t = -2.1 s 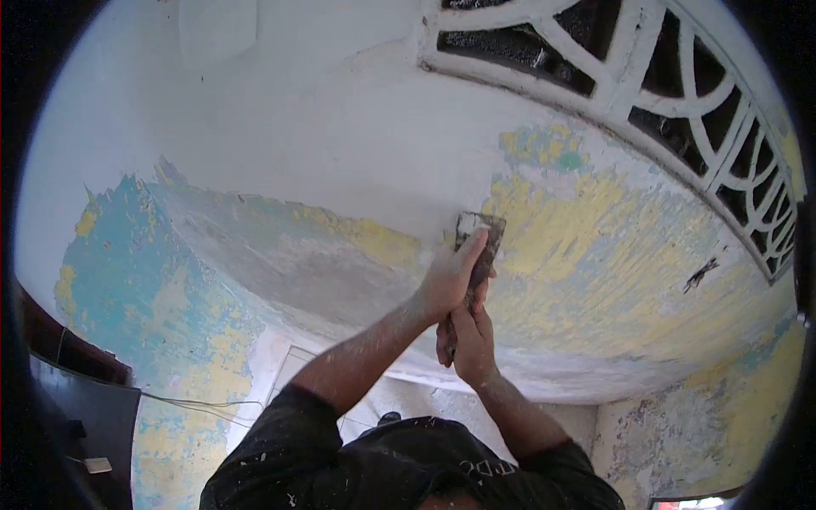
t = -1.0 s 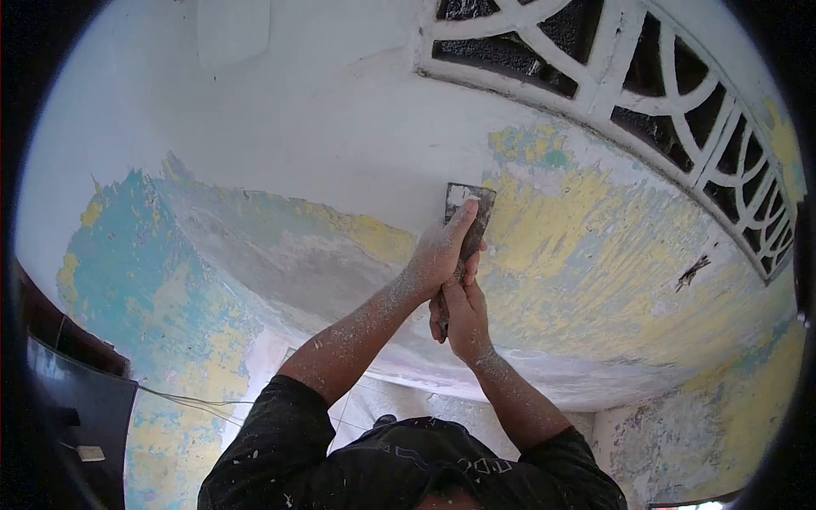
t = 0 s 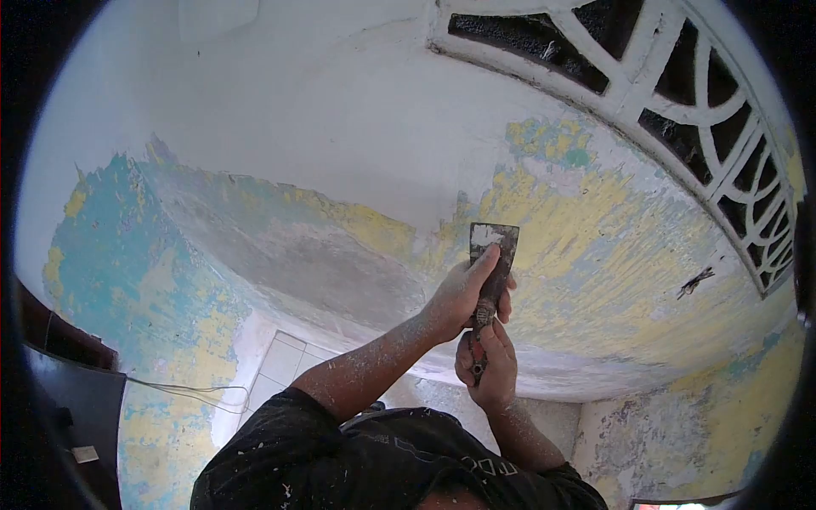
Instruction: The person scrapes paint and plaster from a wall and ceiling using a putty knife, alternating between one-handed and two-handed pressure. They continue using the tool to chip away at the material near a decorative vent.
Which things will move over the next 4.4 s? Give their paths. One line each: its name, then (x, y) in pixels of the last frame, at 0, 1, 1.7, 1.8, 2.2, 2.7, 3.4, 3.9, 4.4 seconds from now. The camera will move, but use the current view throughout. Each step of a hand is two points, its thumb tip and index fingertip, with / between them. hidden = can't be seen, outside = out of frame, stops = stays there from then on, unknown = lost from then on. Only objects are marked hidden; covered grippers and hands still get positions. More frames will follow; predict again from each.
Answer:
metal putty knife: (487, 293) (487, 274) (491, 247) (493, 215) (486, 264) (488, 280) (491, 263) (495, 283) (496, 258)
left hand: (491, 246)/(508, 289) (495, 230)/(501, 275) (495, 206)/(503, 253) (493, 172)/(507, 227) (495, 222)/(501, 271) (496, 231)/(503, 280) (498, 219)/(506, 266) (507, 222)/(509, 272) (505, 216)/(510, 266)
right hand: (488, 328)/(472, 325) (485, 305)/(472, 293) (490, 283)/(475, 263) (491, 260)/(477, 238) (479, 302)/(469, 281) (485, 308)/(473, 289) (484, 304)/(475, 281) (487, 308)/(478, 286) (480, 306)/(476, 284)

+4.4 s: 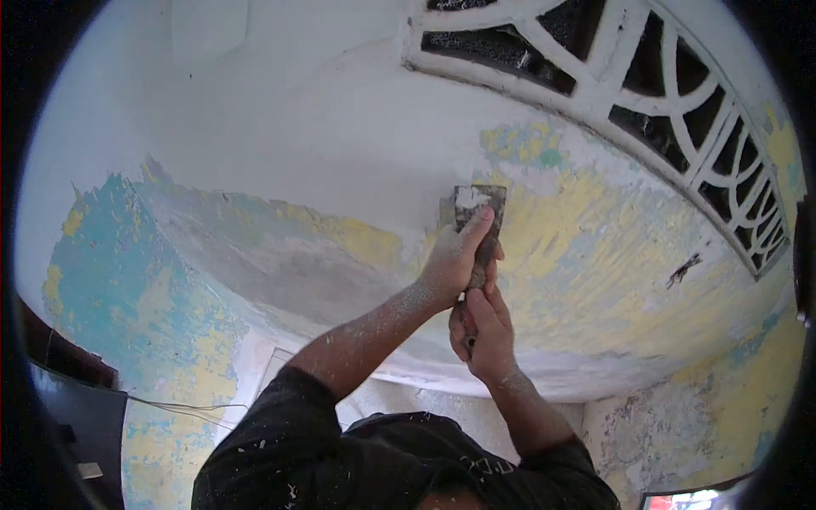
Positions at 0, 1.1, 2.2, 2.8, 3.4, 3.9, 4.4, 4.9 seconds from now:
metal putty knife: (479, 260) (488, 251) (464, 233) (467, 303) (459, 270) (460, 285) (458, 288) (462, 302)
left hand: (485, 220)/(493, 267) (498, 198)/(505, 244) (460, 184)/(479, 239) (471, 251)/(482, 295) (461, 220)/(473, 264) (467, 241)/(474, 278) stops
right hand: (467, 307)/(462, 287) (484, 280)/(473, 263) (468, 269)/(450, 252) (468, 319)/(452, 308) (464, 289)/(442, 288) (464, 308)/(448, 314) (462, 312)/(442, 319) (465, 311)/(447, 308)

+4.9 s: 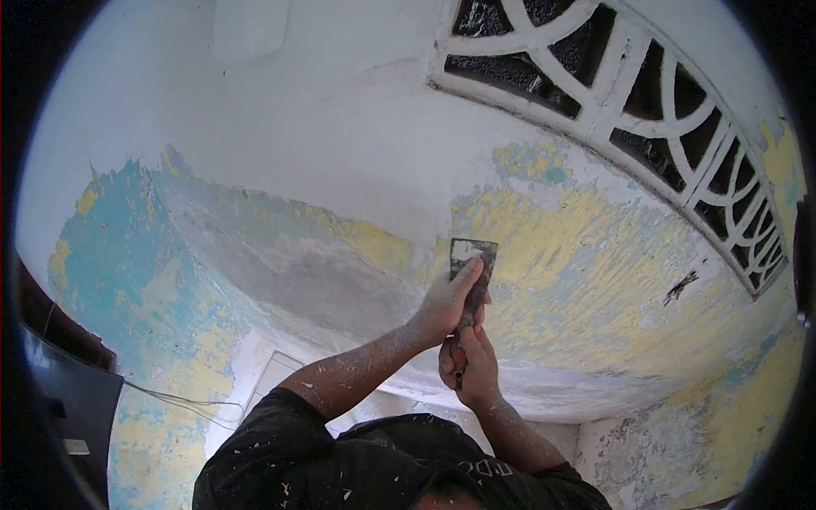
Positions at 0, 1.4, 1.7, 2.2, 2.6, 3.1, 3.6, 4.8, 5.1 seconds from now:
metal putty knife: (468, 306) (473, 240) (470, 283) (474, 242) (468, 253) (467, 252) (488, 280) (476, 254) (479, 257)
left hand: (475, 247)/(483, 285) (483, 192)/(488, 235) (480, 224)/(490, 256) (485, 194)/(492, 233) (477, 204)/(483, 246) (480, 197)/(482, 242) (487, 252)/(511, 247) (477, 213)/(488, 259) (478, 219)/(489, 264)
right hand: (470, 314)/(453, 312) (473, 264)/(456, 264) (467, 300)/(462, 274) (469, 268)/(463, 248) (456, 286)/(461, 253) (457, 277)/(445, 274) (471, 324)/(486, 299) (473, 307)/(476, 283) (480, 310)/(485, 273)

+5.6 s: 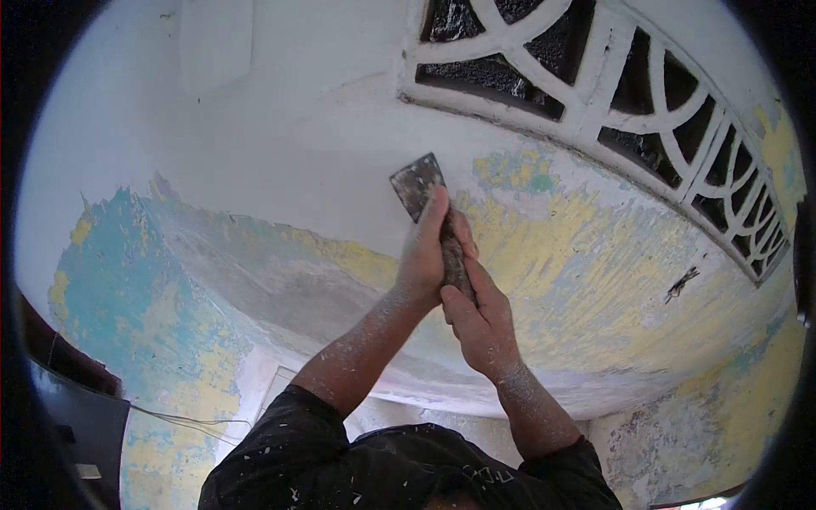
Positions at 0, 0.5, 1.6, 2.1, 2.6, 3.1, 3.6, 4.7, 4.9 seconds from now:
metal putty knife: (445, 233) (441, 263) (452, 226) (470, 240) (481, 276) (485, 282) (492, 272) (494, 227) (540, 241)
left hand: (440, 201)/(461, 248) (437, 224)/(451, 269) (450, 180)/(465, 226) (468, 210)/(486, 259) (479, 236)/(496, 279) (486, 230)/(495, 278) (505, 214)/(510, 271) (485, 172)/(509, 226) (508, 182)/(555, 231)
right hand: (452, 298)/(455, 269) (439, 323)/(442, 292) (453, 286)/(455, 250) (484, 295)/(479, 273) (491, 328)/(483, 307) (484, 322)/(477, 299) (477, 293)/(482, 251) (508, 279)/(506, 244) (586, 322)/(572, 271)

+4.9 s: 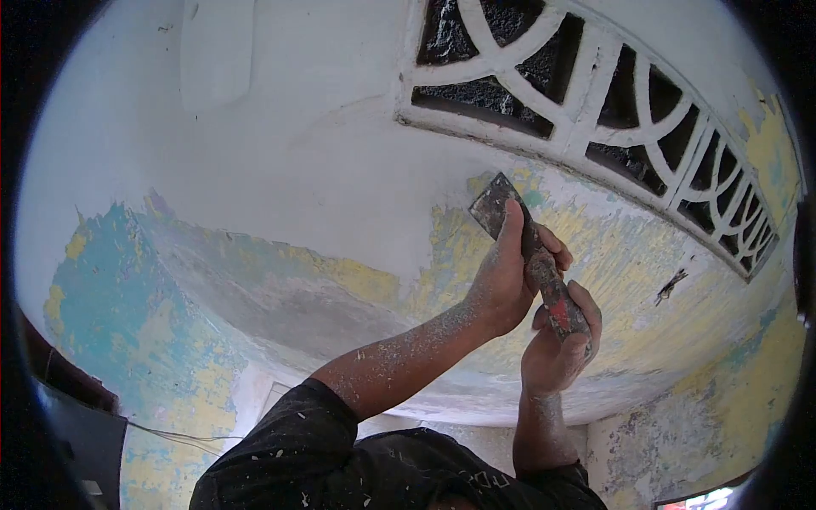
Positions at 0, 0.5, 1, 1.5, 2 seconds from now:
metal putty knife: (533, 255) (576, 252) (526, 206) (530, 195) (503, 186)
left hand: (502, 200)/(547, 244) (604, 283)/(581, 237) (629, 278)/(595, 241) (629, 269)/(596, 247) (614, 264)/(583, 243)
right hand: (579, 328)/(564, 281) (681, 296)/(628, 301) (666, 288)/(631, 291) (652, 278)/(622, 284) (655, 298)/(616, 292)

